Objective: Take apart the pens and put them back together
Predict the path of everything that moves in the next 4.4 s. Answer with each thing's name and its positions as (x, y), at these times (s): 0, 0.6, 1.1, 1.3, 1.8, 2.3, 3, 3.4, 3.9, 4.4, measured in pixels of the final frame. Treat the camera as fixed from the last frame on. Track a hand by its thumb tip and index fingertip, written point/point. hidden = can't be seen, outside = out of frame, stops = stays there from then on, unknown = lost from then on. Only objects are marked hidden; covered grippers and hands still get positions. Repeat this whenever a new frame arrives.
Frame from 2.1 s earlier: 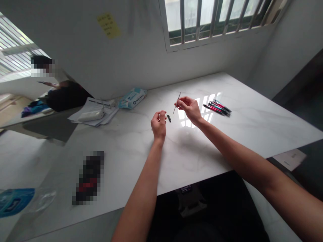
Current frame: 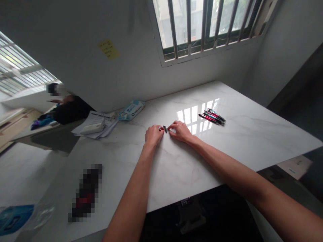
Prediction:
white pen barrel: (160, 128) (161, 129) (160, 139) (160, 144) (161, 154) (158, 142) (169, 126) (174, 119) (177, 124) (172, 127)
right hand: (170, 131)/(167, 130) (169, 131)/(167, 130) (165, 129)/(165, 128) (160, 135)/(163, 132) (164, 132)/(165, 132) (161, 132)/(164, 131) (168, 119)/(170, 119) (177, 118)/(178, 118) (180, 125)/(181, 124) (175, 128)/(174, 127)

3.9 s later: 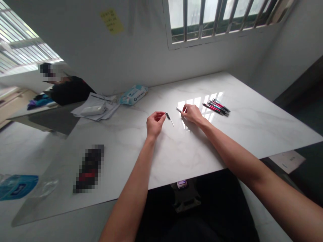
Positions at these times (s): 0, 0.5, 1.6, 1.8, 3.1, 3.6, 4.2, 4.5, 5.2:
white pen barrel: (180, 111) (175, 114) (170, 118) stops
teal pen barrel: hidden hidden hidden hidden hidden (218, 104) (176, 106) (177, 111) (176, 110)
left hand: (167, 114)/(166, 114) (166, 118)/(168, 118) (165, 119)/(167, 116) (164, 119)/(167, 116) (164, 114)/(166, 114) (167, 114)/(169, 113) (179, 117)/(177, 107) (176, 113)/(178, 111) (175, 112)/(177, 117)
right hand: (182, 113)/(183, 112) (177, 115)/(176, 115) (175, 119)/(171, 118) (175, 119)/(171, 118) (199, 102)/(197, 101) (221, 109)/(219, 107) (178, 104)/(180, 102) (180, 103)/(187, 111) (180, 105)/(181, 106)

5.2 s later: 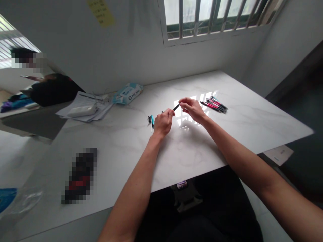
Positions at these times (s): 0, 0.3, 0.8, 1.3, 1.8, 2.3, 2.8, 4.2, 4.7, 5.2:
teal pen barrel: (175, 109) (175, 110) (171, 112) (152, 109) (148, 107) (148, 106) (151, 106) (158, 106) (174, 111) (171, 111)
black pen grip section: (177, 106) (177, 108) (175, 105) (150, 99) (146, 99) (147, 98) (150, 99) (159, 99) (166, 100) (173, 102)
left hand: (173, 111)/(175, 116) (173, 110)/(174, 119) (172, 104)/(170, 118) (149, 99)/(154, 110) (153, 100)/(151, 110) (153, 100)/(151, 110) (156, 102)/(153, 111) (159, 105)/(160, 111) (176, 110)/(173, 119) (177, 112)/(173, 116)
right hand: (179, 103)/(180, 104) (180, 104)/(180, 100) (184, 100)/(186, 97) (180, 117)/(174, 114) (175, 110)/(170, 106) (167, 128)/(164, 116) (167, 125)/(164, 116) (166, 112)/(170, 111) (172, 102)/(183, 110) (171, 104)/(173, 107)

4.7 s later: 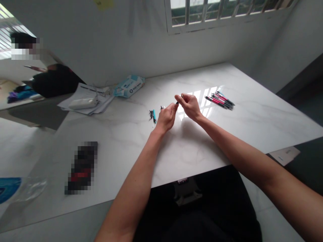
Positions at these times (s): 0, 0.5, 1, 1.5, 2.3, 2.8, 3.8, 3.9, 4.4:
teal pen barrel: (176, 105) (173, 105) (174, 107) (173, 107) (173, 107) (174, 107) (166, 106) stops
black pen grip section: (168, 93) (175, 95) (174, 97) (173, 97) (173, 98) (173, 98) (183, 99) (181, 102) (180, 106)
left hand: (178, 104)/(175, 113) (180, 106)/(175, 110) (184, 113)/(174, 113) (184, 113)/(175, 113) (184, 113)/(174, 114) (183, 113)/(174, 114) (178, 109)/(168, 111) stops
right hand: (175, 95)/(186, 104) (174, 97)/(175, 101) (172, 102)/(170, 93) (172, 103)/(170, 92) (173, 101)/(171, 90) (173, 101)/(170, 91) (183, 101)/(180, 96) (183, 103)/(179, 99) (181, 106)/(179, 101)

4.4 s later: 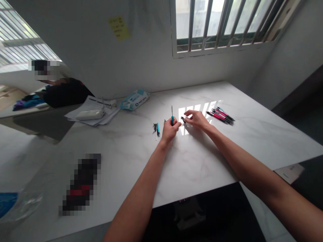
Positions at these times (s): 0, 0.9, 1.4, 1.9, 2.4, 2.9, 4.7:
teal pen barrel: (173, 120) (177, 121) (164, 117) (155, 117) (162, 119) (173, 116) hidden
thin pen refill: (172, 111) (181, 110) (180, 122) (186, 124) (192, 125) (188, 125) (185, 127)
left hand: (183, 123)/(174, 125) (183, 126)/(178, 127) (177, 113)/(173, 113) (167, 112)/(163, 113) (171, 118)/(170, 118) (176, 119)/(176, 119) unknown
right hand: (185, 120)/(183, 115) (178, 113)/(176, 113) (175, 118)/(175, 118) (182, 121)/(181, 118) (191, 118)/(189, 118) (187, 119)/(184, 119) (185, 119)/(182, 116)

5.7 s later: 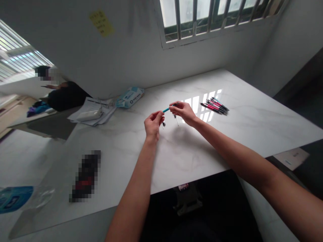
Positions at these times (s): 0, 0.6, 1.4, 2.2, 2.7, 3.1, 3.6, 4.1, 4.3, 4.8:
teal pen barrel: (167, 110) (172, 103) (183, 114) (180, 114) (180, 114) (181, 114) (179, 115) stops
left hand: (163, 110)/(161, 112) (170, 114)/(167, 113) (173, 120)/(174, 120) (179, 125)/(181, 125) (174, 121)/(176, 121) (170, 114)/(172, 113) (171, 113)/(172, 112) (171, 116)/(173, 115) (172, 116)/(175, 115) (172, 116)/(173, 111)
right hand: (168, 108)/(169, 107) (175, 102)/(177, 103) (183, 114)/(183, 112) (180, 112)/(183, 112) (184, 112)/(183, 111) (184, 112)/(182, 112) (182, 113)/(180, 112) stops

